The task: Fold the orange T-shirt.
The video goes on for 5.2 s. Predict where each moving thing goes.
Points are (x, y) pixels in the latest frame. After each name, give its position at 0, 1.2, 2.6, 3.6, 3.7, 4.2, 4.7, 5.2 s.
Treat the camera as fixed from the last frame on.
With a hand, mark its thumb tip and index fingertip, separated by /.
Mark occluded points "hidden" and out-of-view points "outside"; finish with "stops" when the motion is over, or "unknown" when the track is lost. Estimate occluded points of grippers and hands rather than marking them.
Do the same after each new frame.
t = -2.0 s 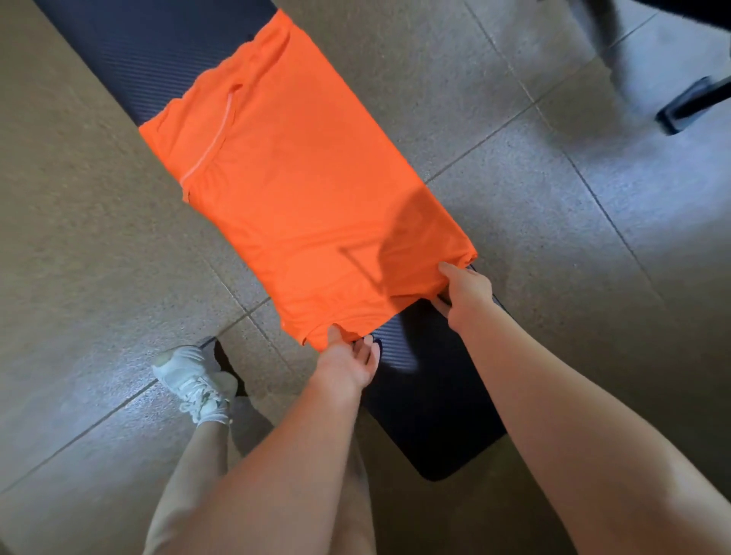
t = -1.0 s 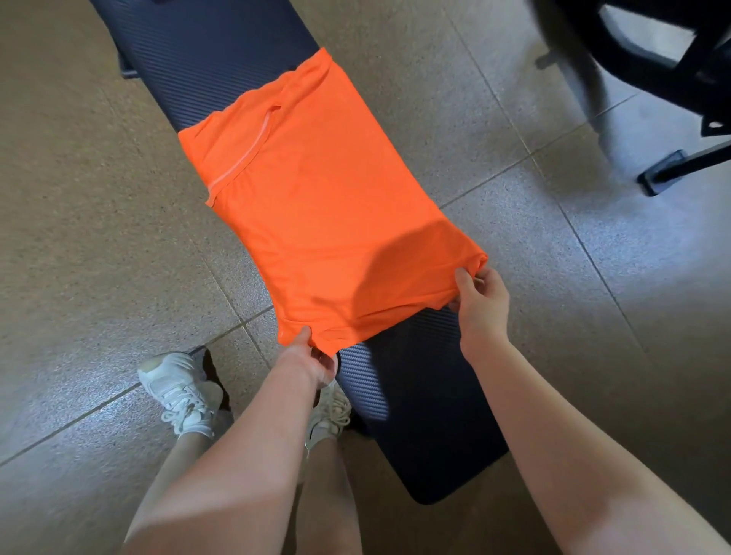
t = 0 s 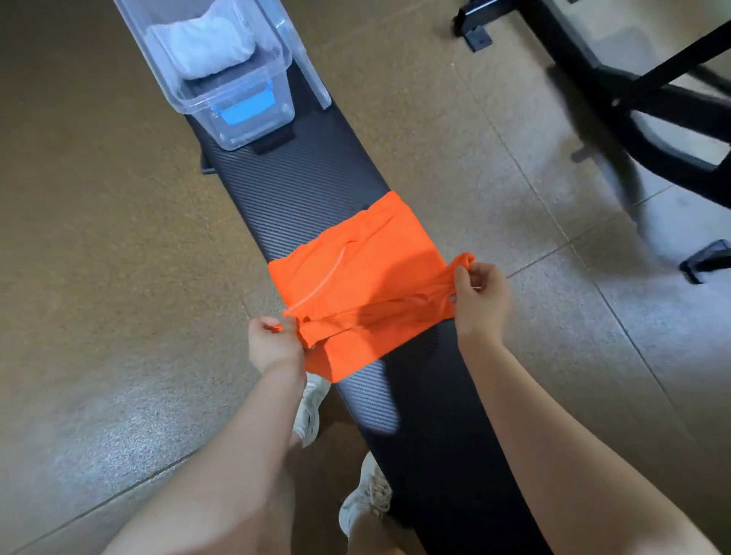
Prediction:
orange T-shirt: (365, 286) (350, 276) (343, 261) (341, 251) (342, 253) (339, 250) (341, 256) (343, 256)
left hand: (294, 316)/(280, 325) (315, 259)/(299, 248) (315, 250)/(293, 228) (337, 217)/(343, 197) (345, 227)/(354, 204) (352, 240)/(350, 199) (364, 188)/(370, 182) (377, 187)/(389, 178)
right hand: (459, 265)/(461, 269) (378, 224)/(374, 213) (384, 191)/(393, 176) (369, 180)/(386, 184) (366, 177)/(378, 191) (345, 204)/(363, 177) (415, 240)/(423, 246) (425, 249)/(427, 247)

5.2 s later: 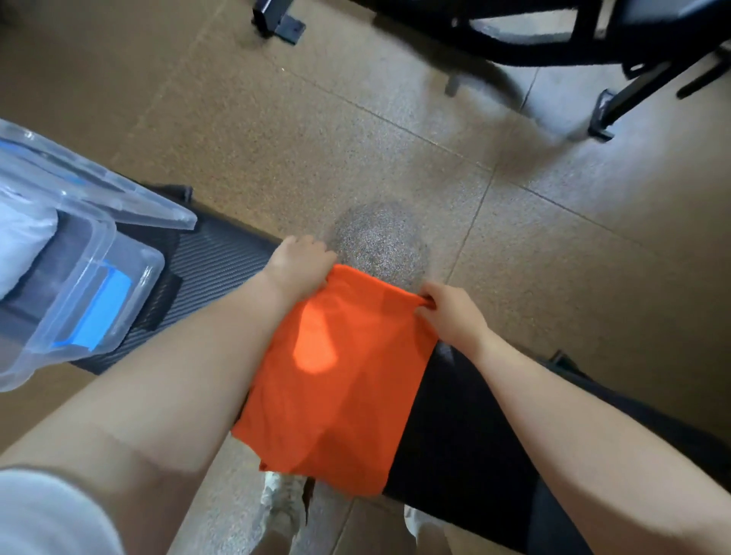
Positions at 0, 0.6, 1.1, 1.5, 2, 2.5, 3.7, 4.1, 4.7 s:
orange T-shirt: (337, 375) (366, 341) (351, 392) (331, 427) (330, 411) (325, 413) (403, 336) (360, 387) (363, 386)
left hand: (326, 272)/(330, 250) (358, 231)/(370, 217) (264, 374)/(274, 370) (238, 442)/(256, 428) (234, 420)/(236, 434) (304, 401)/(324, 338) (299, 344)/(313, 336) (287, 447)/(289, 414) (346, 455)/(398, 396)
right hand: (420, 311)/(420, 307) (495, 308)/(491, 305) (398, 451)/(399, 438) (344, 519)/(360, 504) (347, 478)/(360, 461) (303, 407)/(339, 368) (460, 427)/(460, 407) (379, 486)/(385, 467) (403, 426)/(416, 424)

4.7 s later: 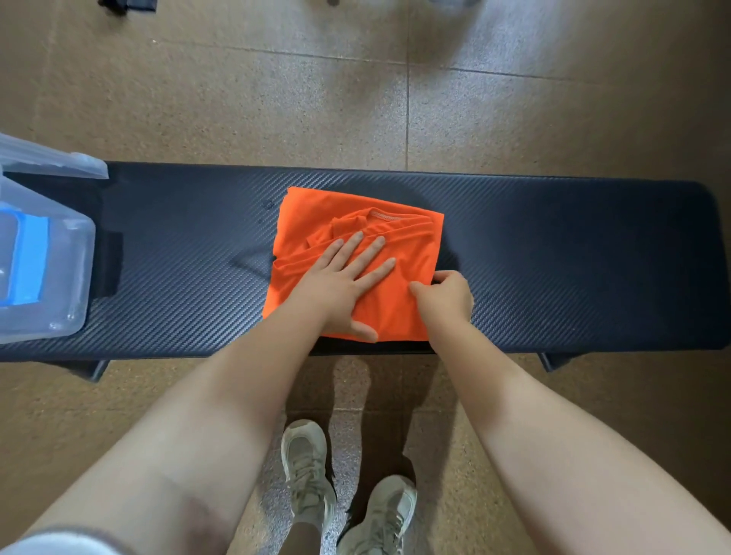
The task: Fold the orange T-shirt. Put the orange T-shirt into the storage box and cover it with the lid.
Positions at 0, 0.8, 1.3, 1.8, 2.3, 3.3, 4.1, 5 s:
orange T-shirt: (359, 263) (316, 252) (312, 257) (310, 259) (325, 264) outside outside outside
left hand: (374, 331)/(394, 252) (300, 236)/(303, 228) (284, 255)/(278, 252) (284, 250)/(277, 249) (323, 245)/(322, 247) outside outside outside
right hand: (413, 279)/(425, 275) (323, 298)/(331, 251) (288, 293)/(303, 250) (306, 230)/(320, 186) (342, 257)/(377, 236) outside outside outside

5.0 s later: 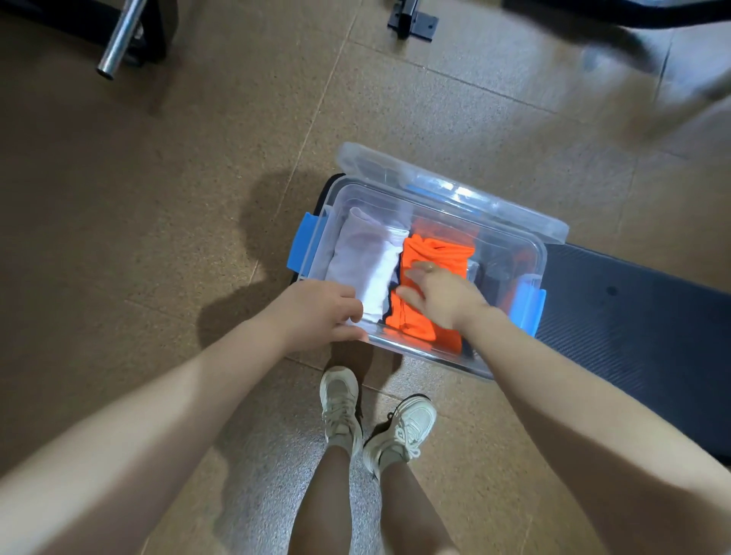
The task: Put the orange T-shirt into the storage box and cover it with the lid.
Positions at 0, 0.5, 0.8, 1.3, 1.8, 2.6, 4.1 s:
clear plastic lid with blue handle: (452, 193) (441, 195) (458, 213) (441, 251) (417, 280) (417, 273) (422, 271)
left hand: (373, 331)/(356, 317) (376, 236)/(382, 230) (413, 217)/(421, 193) (411, 326)/(420, 272) (370, 342)/(396, 306) (371, 334)/(415, 304) (318, 269)/(301, 235)
right hand: (399, 288)/(406, 272) (452, 168)/(455, 164) (444, 204)/(454, 192) (430, 349)/(440, 322) (461, 346)/(474, 319) (513, 326)/(523, 317) (516, 341)/(524, 327)

